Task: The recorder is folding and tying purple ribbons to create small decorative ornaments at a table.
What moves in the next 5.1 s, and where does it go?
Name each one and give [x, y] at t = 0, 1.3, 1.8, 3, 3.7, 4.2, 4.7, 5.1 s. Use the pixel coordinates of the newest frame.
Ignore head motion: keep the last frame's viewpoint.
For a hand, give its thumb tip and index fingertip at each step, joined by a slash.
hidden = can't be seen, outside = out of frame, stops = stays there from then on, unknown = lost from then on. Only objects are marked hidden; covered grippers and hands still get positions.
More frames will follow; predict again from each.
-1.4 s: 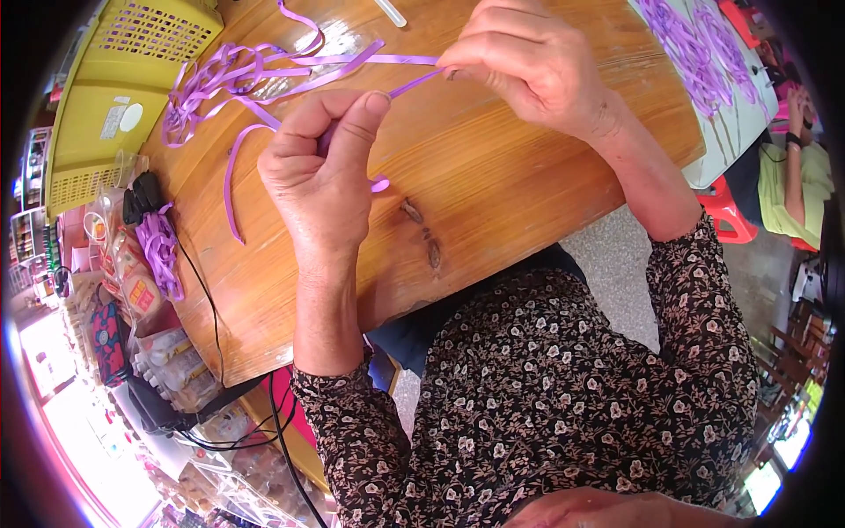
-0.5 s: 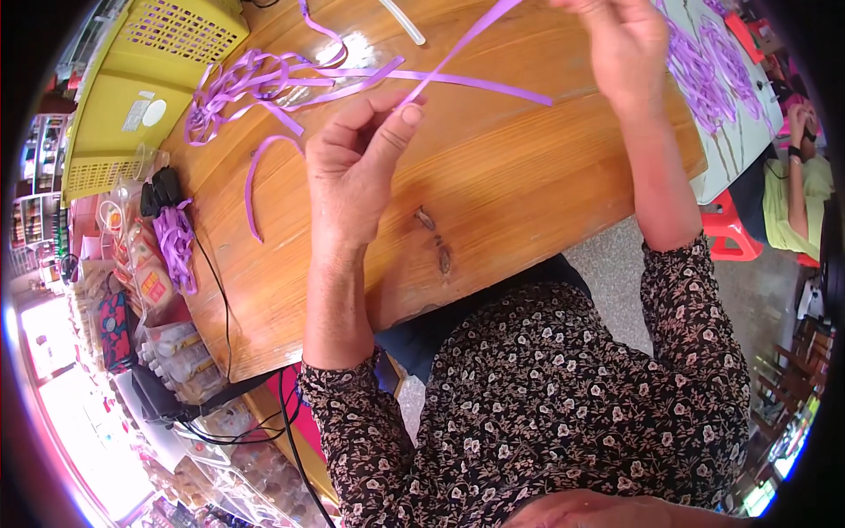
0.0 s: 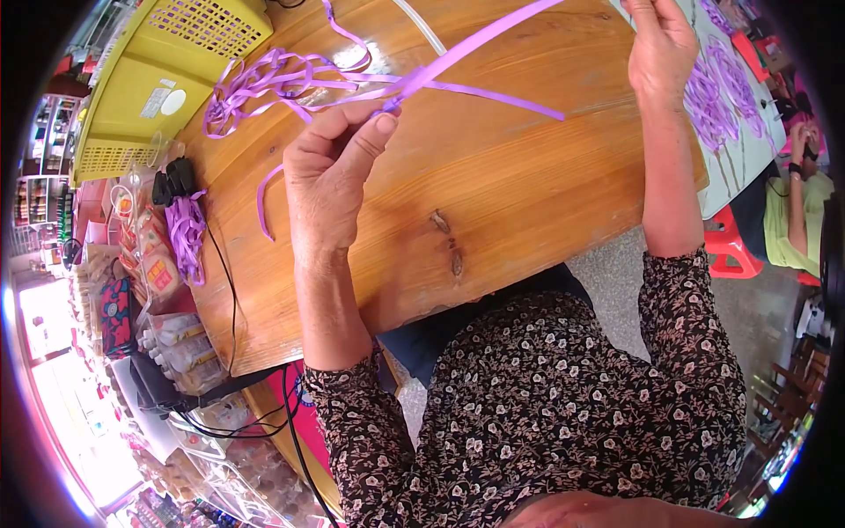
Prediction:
purple ribbon with clasp ends: [442, 63] [456, 105] [427, 97] [421, 219] [433, 193] [428, 193] [431, 190] [434, 186]
left hand: [391, 121]/[390, 104] [240, 251]/[240, 241] [210, 263]/[209, 249] [369, 207]/[372, 178] [403, 169]/[394, 140] [395, 173]/[390, 159] [415, 174]/[409, 162] [423, 177]/[418, 166]
right hand: outside [682, 54]/[675, 37] [705, 52]/[696, 36] [450, 161]/[423, 144] [449, 156]/[425, 131] [446, 157]/[421, 141] [444, 157]/[426, 146] [448, 164]/[431, 153]

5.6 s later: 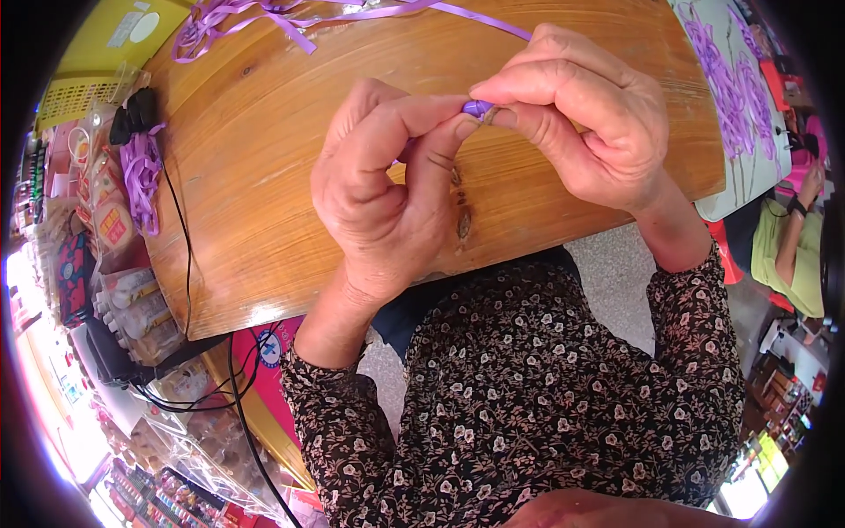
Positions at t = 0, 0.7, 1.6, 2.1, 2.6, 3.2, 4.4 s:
purple ribbon with clasp ends: [478, 111] [476, 115] [459, 97] [448, 92] [454, 119] [557, 91] hidden
left hand: [461, 113]/[458, 104] [462, 115]/[460, 105] [438, 107]/[441, 111] [416, 85]/[436, 90] [413, 104]/[418, 125] [519, 80]/[527, 94] [284, 14]/[281, 8]
right hand: [497, 112]/[491, 88] [480, 108]/[486, 112] [487, 116]/[463, 66] [476, 97]/[459, 65] [451, 120]/[471, 105] [577, 119]/[580, 92] outside

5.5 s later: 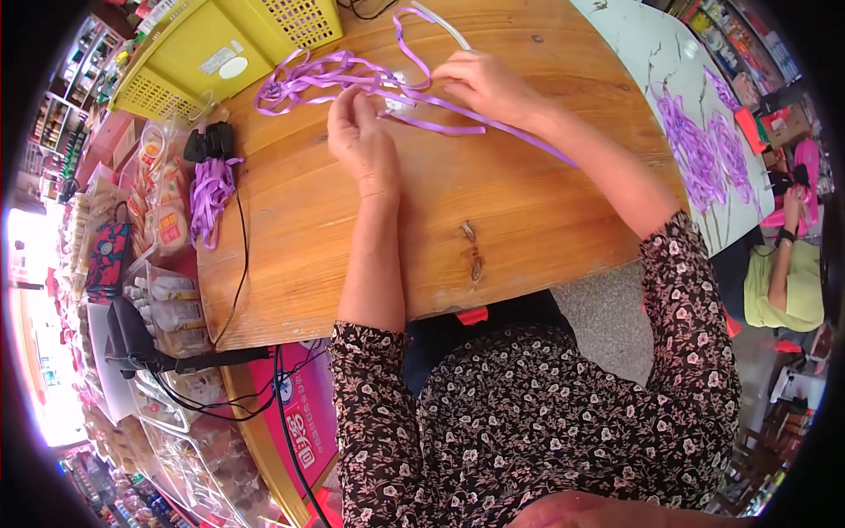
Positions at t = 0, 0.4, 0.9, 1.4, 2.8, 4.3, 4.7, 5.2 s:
purple ribbon with clasp ends: [422, 71] [419, 61] [533, 52] [528, 149] [484, 124] [408, 150] [464, 109] [410, 150]
left hand: [360, 95]/[365, 88] [381, 92]/[378, 86] [418, 98]/[406, 82] [472, 105]/[475, 90] [477, 127]/[474, 116] [492, 128]/[494, 124] [453, 113]/[455, 101] [495, 129]/[494, 120]
right hand: [446, 83]/[438, 79] [437, 82]/[432, 75] outside [484, 110]/[474, 116] [506, 119]/[501, 112] [506, 127]/[501, 120] [515, 112]/[509, 106] [508, 130]/[499, 122]

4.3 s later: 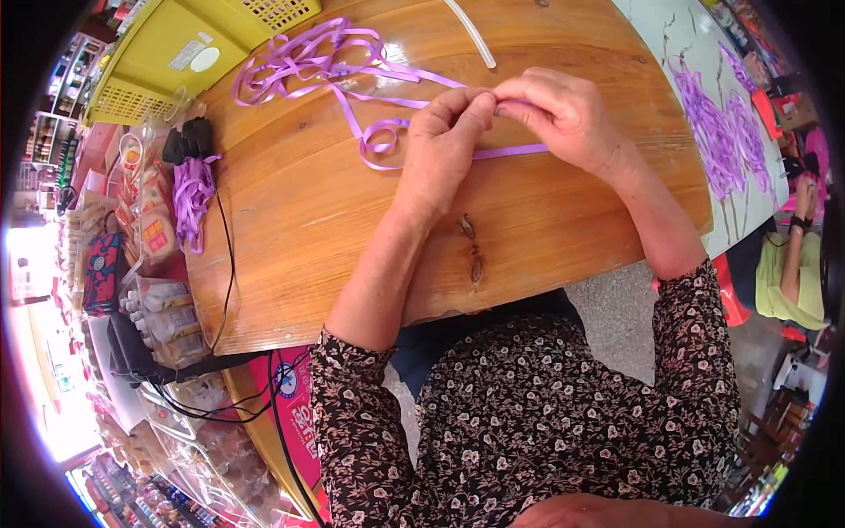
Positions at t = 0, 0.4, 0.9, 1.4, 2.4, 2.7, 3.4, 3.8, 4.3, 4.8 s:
purple ribbon with clasp ends: [389, 137] [453, 84] [385, 139] [384, 138] [376, 146] [378, 147] [382, 150] stops
left hand: [490, 104]/[493, 98] [443, 88]/[444, 74] [494, 106]/[493, 94] [483, 107]/[484, 108] [482, 100]/[477, 91] [489, 100]/[484, 91] [488, 103]/[486, 103] [484, 102]/[487, 102] [488, 109]/[489, 107] [489, 112]/[488, 109]
right hand: [508, 104]/[501, 95] [518, 85]/[511, 78] [509, 107]/[499, 98] [518, 111]/[505, 89] [523, 120]/[502, 112] [520, 97]/[494, 74] [505, 99]/[502, 95] [509, 110]/[499, 93] [517, 98]/[504, 86] [520, 102]/[509, 87]

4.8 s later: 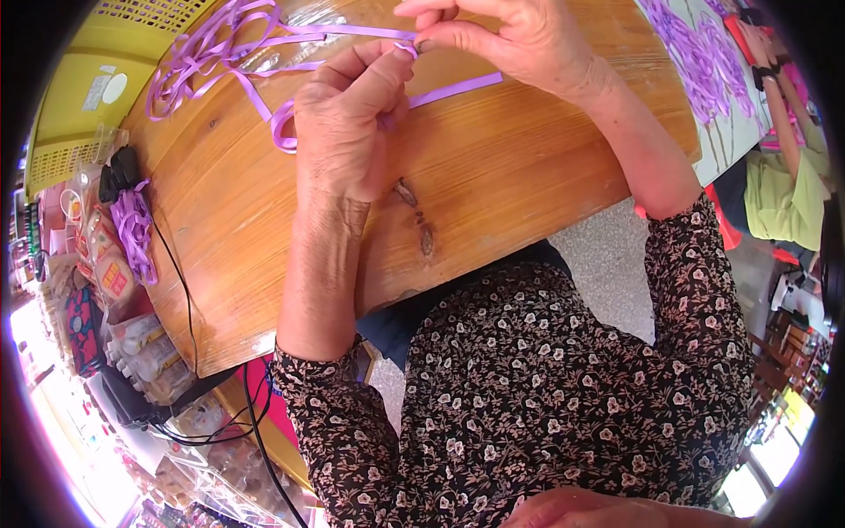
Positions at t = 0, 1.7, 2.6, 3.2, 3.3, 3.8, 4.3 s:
purple ribbon with clasp ends: [284, 129] [291, 122] [288, 126] [389, 100] [390, 100] [392, 101] [384, 31]
left hand: [407, 51]/[406, 49] [395, 39]/[395, 38] [399, 38]/[403, 36] [386, 45]/[386, 41] [384, 47]/[384, 43] [393, 51]/[389, 44] [391, 45]/[383, 33]
right hand: [442, 30]/[420, 14] [434, 32]/[417, 14] [445, 6]/[432, 3] [440, 21]/[431, 9] [440, 21]/[429, 6] [443, 39]/[425, 22] outside

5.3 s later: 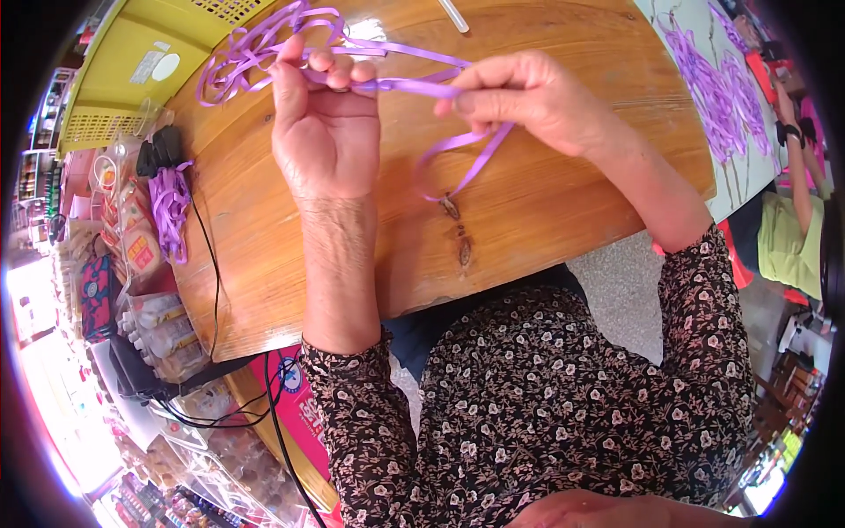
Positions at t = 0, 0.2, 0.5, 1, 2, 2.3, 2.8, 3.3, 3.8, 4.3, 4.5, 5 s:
purple ribbon with clasp ends: [425, 88] [424, 54] [412, 73] [406, 56] [318, 114] [314, 124] [314, 128] [316, 127] [312, 123] [320, 122] stops
left hand: [266, 69]/[289, 44] [209, 92]/[231, 67] [212, 103]/[178, 128] [400, 59]/[394, 68] [416, 60]/[419, 59] [435, 55]/[430, 38] [446, 74]/[446, 71] [462, 80]/[459, 76] [451, 75]/[447, 67] [460, 70]/[455, 62] [450, 68]/[447, 62] [453, 71]/[448, 58]
right hand: [464, 106]/[439, 105] [498, 45]/[476, 46] [488, 51]/[471, 43] [506, 43]/[494, 31] [500, 35]/[489, 25] [490, 58]/[474, 45] [516, 40]/[502, 9] [493, 73]/[479, 59] [493, 79]/[471, 73] [490, 59]/[464, 39] [491, 61]/[463, 39] [477, 70]/[456, 49]

